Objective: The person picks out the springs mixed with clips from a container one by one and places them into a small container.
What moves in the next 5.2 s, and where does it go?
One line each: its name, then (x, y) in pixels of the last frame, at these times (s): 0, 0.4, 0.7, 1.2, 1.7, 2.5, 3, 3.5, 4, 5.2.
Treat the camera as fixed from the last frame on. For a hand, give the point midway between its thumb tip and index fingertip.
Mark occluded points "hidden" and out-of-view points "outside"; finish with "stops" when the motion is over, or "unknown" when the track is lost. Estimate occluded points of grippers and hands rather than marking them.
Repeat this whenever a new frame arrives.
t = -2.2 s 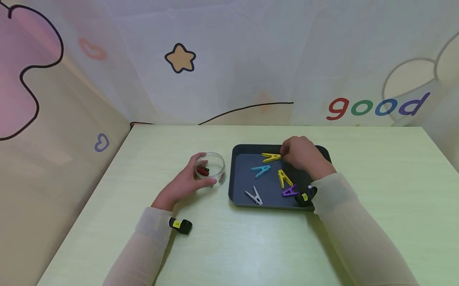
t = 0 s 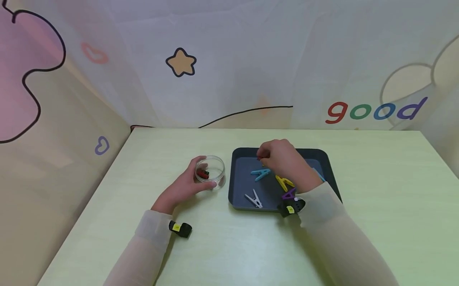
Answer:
red spring: (259, 158) (256, 159) (254, 159) (249, 159) (245, 158) (241, 157) (235, 157) (230, 159) (227, 159) (217, 165)
right hand: (259, 158) (257, 158) (255, 158) (250, 159) (246, 158) (242, 158) (237, 158) (231, 160) (228, 161) (218, 165)

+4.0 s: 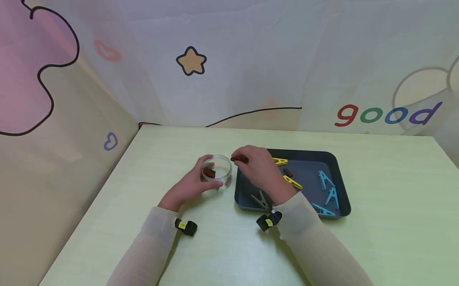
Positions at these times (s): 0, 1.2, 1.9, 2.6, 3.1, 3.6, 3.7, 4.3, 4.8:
red spring: (235, 159) (224, 164) (219, 174) stops
right hand: (235, 160) (226, 165) (225, 165) (228, 165) (235, 162) (242, 159) (244, 157) (253, 152) (261, 149)

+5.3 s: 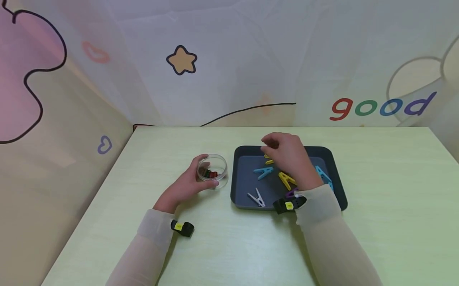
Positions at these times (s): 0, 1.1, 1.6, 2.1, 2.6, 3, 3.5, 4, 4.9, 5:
dark brown spring: (283, 168) (283, 168) (283, 168) (283, 168) (282, 167) (282, 167) (283, 167) (281, 163) (275, 158) (274, 158)
right hand: (262, 145) (273, 149) (276, 153) (277, 157) (278, 163) (279, 165) (280, 165) (280, 160) (274, 156) (274, 156)

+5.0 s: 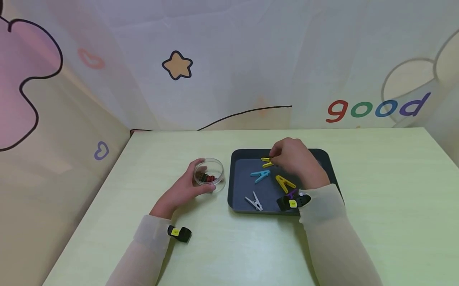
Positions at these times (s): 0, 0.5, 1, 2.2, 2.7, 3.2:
dark brown spring: (270, 160) (263, 160) (258, 160) (235, 159) (228, 161) (222, 164)
right hand: (271, 159) (263, 159) (258, 160) (237, 160) (231, 162) (224, 165)

